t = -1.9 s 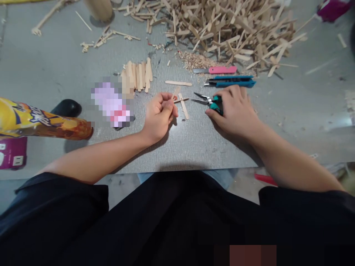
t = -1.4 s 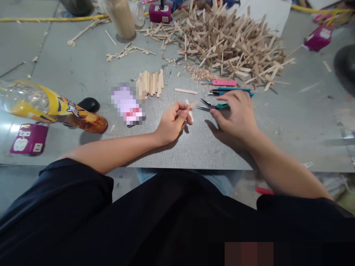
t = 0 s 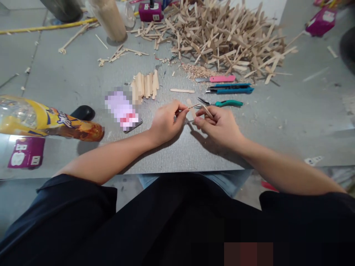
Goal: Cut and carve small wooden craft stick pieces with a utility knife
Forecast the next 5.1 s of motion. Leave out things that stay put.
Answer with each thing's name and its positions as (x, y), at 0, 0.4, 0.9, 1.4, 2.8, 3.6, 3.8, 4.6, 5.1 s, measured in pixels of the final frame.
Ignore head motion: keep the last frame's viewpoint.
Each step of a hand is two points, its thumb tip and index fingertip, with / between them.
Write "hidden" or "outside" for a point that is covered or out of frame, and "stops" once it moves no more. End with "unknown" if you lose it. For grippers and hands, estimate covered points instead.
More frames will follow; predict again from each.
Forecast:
crossed wooden craft stick pieces: (189, 109) (194, 116) (195, 118) (195, 116) (193, 119) (197, 123) stops
notched wooden craft stick: (206, 111) (208, 117) (207, 119) hidden hidden hidden hidden hidden hidden
left hand: (189, 110)/(186, 114) (198, 115)/(189, 117) (201, 122)/(197, 120) (197, 117)/(193, 112) (194, 122)/(199, 118) (200, 132)/(194, 120) (201, 135)/(193, 121) stops
right hand: (191, 118)/(199, 121) (194, 122)/(204, 130) (196, 124)/(202, 129) (203, 122)/(204, 122) (202, 122)/(205, 124) (203, 125)/(206, 126) (201, 127)/(204, 128) (198, 126)/(206, 128) (198, 125)/(206, 128)

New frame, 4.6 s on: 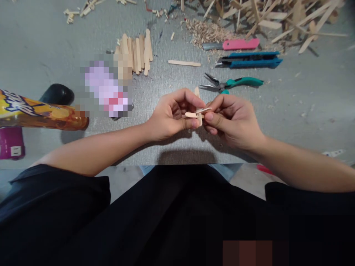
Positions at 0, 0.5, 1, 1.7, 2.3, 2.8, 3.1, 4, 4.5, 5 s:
crossed wooden craft stick pieces: (199, 114) (198, 114) (198, 114) (197, 118) (197, 119) (197, 114) (199, 117) (201, 120) (198, 109) (191, 97)
left hand: (205, 126)/(197, 109) (207, 126)/(196, 110) (208, 128)/(194, 112) (208, 144)/(198, 118) (207, 140)/(198, 116) (202, 138)/(204, 113) (198, 141)/(208, 107) (202, 141)/(209, 114) (203, 125)/(203, 96) (192, 113)/(191, 88)
right hand: (203, 116)/(211, 116) (203, 115)/(211, 117) (202, 118)/(211, 120) (203, 120)/(208, 119) (204, 119)/(207, 119) (199, 122)/(204, 120) (204, 124)/(205, 119) (202, 124)/(210, 122) (201, 114)/(204, 115) (202, 114)/(202, 106)

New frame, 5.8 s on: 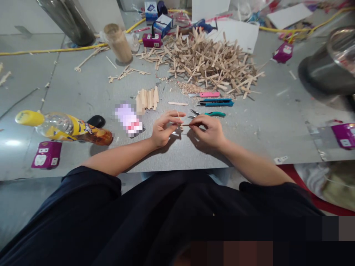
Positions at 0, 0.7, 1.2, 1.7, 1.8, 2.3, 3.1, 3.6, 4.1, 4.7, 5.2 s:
teal-handled needle-nose pliers: (209, 115) (209, 115) (209, 115) (209, 115) (201, 119) (207, 121) (216, 124) (210, 124) (208, 124) (205, 134) (232, 161)
crossed wooden craft stick pieces: (183, 124) (247, 85) (237, 84) hidden hidden hidden hidden hidden hidden hidden hidden
plain wooden craft stick: hidden hidden hidden hidden hidden hidden hidden (155, 101) (165, 111) (185, 106) (200, 150)
left hand: (179, 126)/(182, 126) (173, 123)/(177, 124) (174, 122)/(178, 124) (185, 136)/(188, 137) (188, 144)/(191, 146) (187, 139)/(181, 143) (157, 104)/(151, 106) (154, 107)/(152, 107) (157, 115)/(159, 116) (176, 106)/(177, 107) (195, 145)/(195, 149)
right hand: (191, 125)/(190, 127) (246, 88)/(241, 92) (238, 85)/(236, 82) (194, 111)/(195, 110) (191, 116)/(194, 112) (204, 127)/(204, 120) (210, 129)/(209, 124) (206, 130)/(203, 124) (205, 129)/(202, 122) (204, 138)/(199, 133) (226, 167)/(221, 154)

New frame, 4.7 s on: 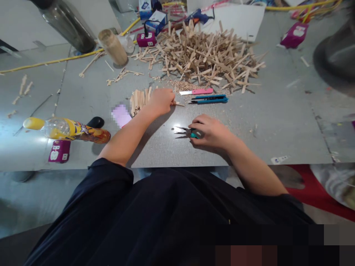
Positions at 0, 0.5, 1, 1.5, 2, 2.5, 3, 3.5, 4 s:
teal-handled needle-nose pliers: (192, 133) (209, 159) (253, 118) (253, 112) (251, 109) (246, 111) (203, 127) (207, 126) (207, 126)
blue utility knife: (209, 99) (209, 99) (209, 99) (209, 99) (209, 99) (209, 99) (209, 99) (208, 100) (222, 82)
plain wooden craft stick: (177, 104) (191, 148) (208, 136) (219, 127) (218, 116) (191, 107) (176, 113) (182, 119) (196, 117)
left hand: (169, 104)/(171, 106) (186, 143)/(186, 147) (199, 135)/(198, 136) (212, 128)/(211, 130) (211, 114)/(211, 118) (180, 110)/(183, 113) (168, 113)/(170, 115) (174, 118)/(175, 121) (188, 117)/(188, 119)
right hand: (193, 137)/(188, 132) (204, 166)/(200, 154) (238, 134)/(251, 111) (239, 126)/(251, 106) (240, 121)/(250, 98) (204, 122)/(209, 105) (204, 133)/(197, 128) (212, 103)/(207, 100) (224, 89)/(220, 77)

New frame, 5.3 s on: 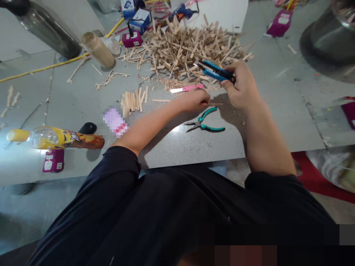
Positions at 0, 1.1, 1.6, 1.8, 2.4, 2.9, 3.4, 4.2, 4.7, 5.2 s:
blue utility knife: (217, 71) (208, 103) (195, 101) (187, 107) (177, 119) (175, 121) (171, 123) (168, 126) (159, 122) (172, 118)
plain wooden craft stick: (215, 104) (161, 129) (164, 132) (165, 132) (165, 132) (166, 132) (169, 132) stops
left hand: (203, 103)/(204, 105) (155, 127)/(158, 129) (156, 125)/(160, 125) (151, 122)/(155, 120) (158, 123)/(155, 119) (164, 155)/(161, 132) (171, 162)/(173, 137) (171, 162)/(177, 139) (172, 162)/(178, 139) (170, 159)/(176, 138)
right hand: (221, 80)/(217, 71) (214, 109)/(216, 104) (198, 109)/(200, 102) (190, 114)/(194, 107) (179, 129)/(189, 120) (172, 124)/(180, 121) (175, 130)/(178, 125) (174, 133)/(173, 128) (165, 124)/(169, 122) (169, 125)/(171, 121)

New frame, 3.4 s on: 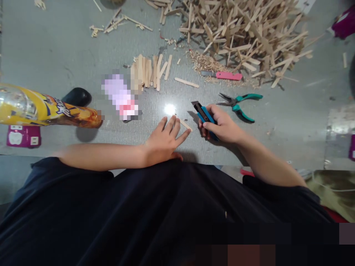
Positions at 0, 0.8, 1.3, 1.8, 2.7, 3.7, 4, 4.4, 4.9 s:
blue utility knife: (205, 118) (199, 122) (197, 116) (221, 117) (205, 130) (204, 131) stops
right hand: (199, 126)/(203, 120) (196, 128)/(193, 120) (191, 116)/(196, 114) (197, 119)/(198, 113) (187, 127)/(186, 118) (187, 128)/(182, 121) stops

